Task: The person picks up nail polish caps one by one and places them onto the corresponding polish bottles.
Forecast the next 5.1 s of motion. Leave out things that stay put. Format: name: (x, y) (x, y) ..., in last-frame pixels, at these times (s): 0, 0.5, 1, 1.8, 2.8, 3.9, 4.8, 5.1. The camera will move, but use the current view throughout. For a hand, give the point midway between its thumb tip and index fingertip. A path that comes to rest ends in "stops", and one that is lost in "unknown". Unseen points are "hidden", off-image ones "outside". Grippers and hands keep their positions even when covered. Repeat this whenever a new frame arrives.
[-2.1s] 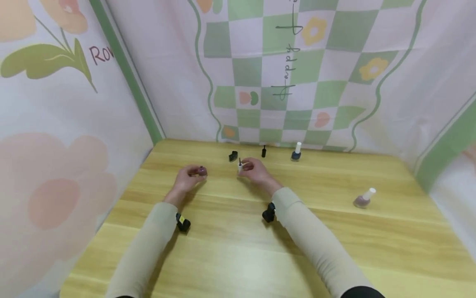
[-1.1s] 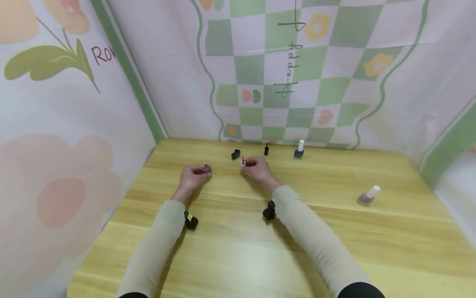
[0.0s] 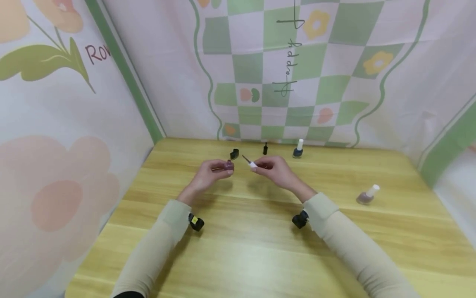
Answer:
purple nail polish bottle: (229, 166) (236, 166) (237, 166) (241, 171) stops
white brush cap: (253, 166) (261, 163) (264, 162) (265, 164) hidden (260, 167) (257, 168) (255, 170)
left hand: (242, 170) (249, 169) (249, 169) (253, 174) (254, 175) stops
right hand: (262, 168) (271, 164) (275, 161) (276, 164) unknown

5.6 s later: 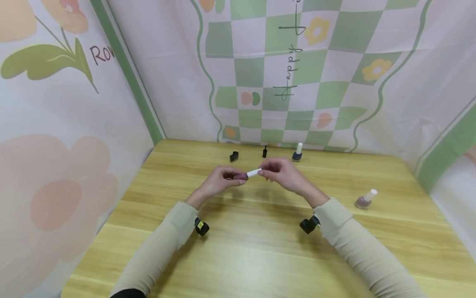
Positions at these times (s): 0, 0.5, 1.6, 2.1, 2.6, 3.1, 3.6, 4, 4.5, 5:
right hand: (268, 172) (270, 171) (270, 174) (269, 175) (268, 175) (270, 178) (269, 180) stops

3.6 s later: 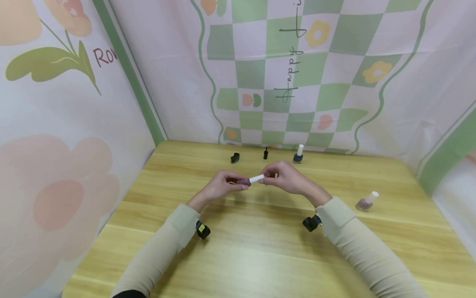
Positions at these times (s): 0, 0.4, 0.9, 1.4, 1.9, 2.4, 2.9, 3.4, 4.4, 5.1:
purple nail polish bottle: (245, 182) (246, 183) (245, 183) (245, 183) (245, 183) (244, 183) (244, 183) (243, 183) (235, 184) (221, 185)
white brush cap: (257, 179) (256, 179) (257, 179) (257, 180) (256, 180) (256, 180) (255, 180) (251, 177) (237, 176) (222, 178)
left hand: (258, 184) (258, 185) (258, 185) (258, 185) (257, 185) (257, 185) (257, 185) (255, 185) (248, 185) (233, 186)
right hand: (270, 182) (270, 182) (269, 182) (268, 183) (267, 180) (267, 181) (267, 181) (262, 176) (247, 176) (232, 178)

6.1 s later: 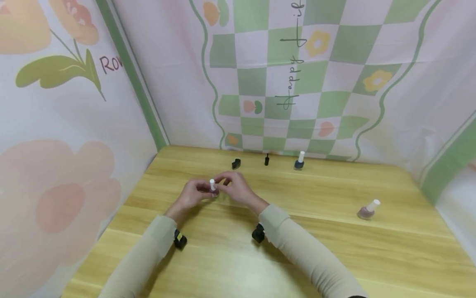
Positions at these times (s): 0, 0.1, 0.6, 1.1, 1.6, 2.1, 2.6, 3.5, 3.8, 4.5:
left hand: (226, 192) (226, 192) (226, 188) (221, 181) (246, 184) (260, 177) (253, 169) (247, 164) (249, 163) (253, 165)
right hand: (223, 184) (223, 183) (229, 181) (246, 181) (268, 180) (282, 175) (283, 171) (278, 161) stops

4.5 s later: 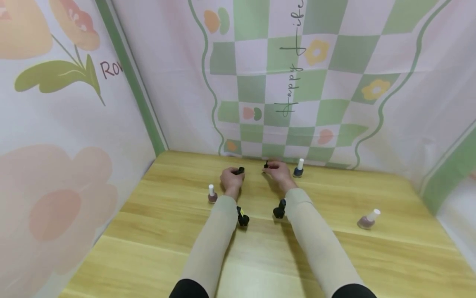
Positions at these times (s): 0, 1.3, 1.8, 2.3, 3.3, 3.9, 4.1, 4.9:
black nail polish bottle: (239, 171) (257, 183) (258, 184) (257, 185) (259, 187) stops
black brush cap: (266, 166) (279, 181) (282, 181) (287, 181) (285, 183) (281, 186) stops
left hand: (252, 171) (269, 186) (269, 189) (268, 189) (271, 192) stops
right hand: (276, 166) (288, 182) (291, 183) (298, 181) (297, 182) (294, 184) stops

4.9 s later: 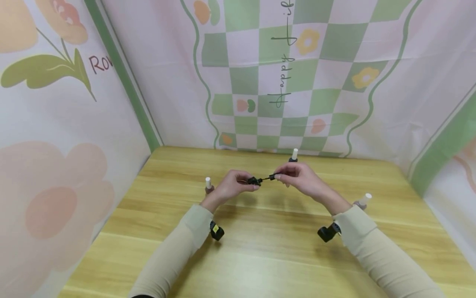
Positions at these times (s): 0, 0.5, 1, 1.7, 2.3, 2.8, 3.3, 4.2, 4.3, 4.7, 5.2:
black brush cap: (273, 177) (272, 178) (270, 179) (269, 180) (267, 182) (266, 183) (266, 184) stops
right hand: (286, 175) (284, 176) (283, 177) (282, 178) (279, 179) (279, 181) (279, 182) (283, 186) stops

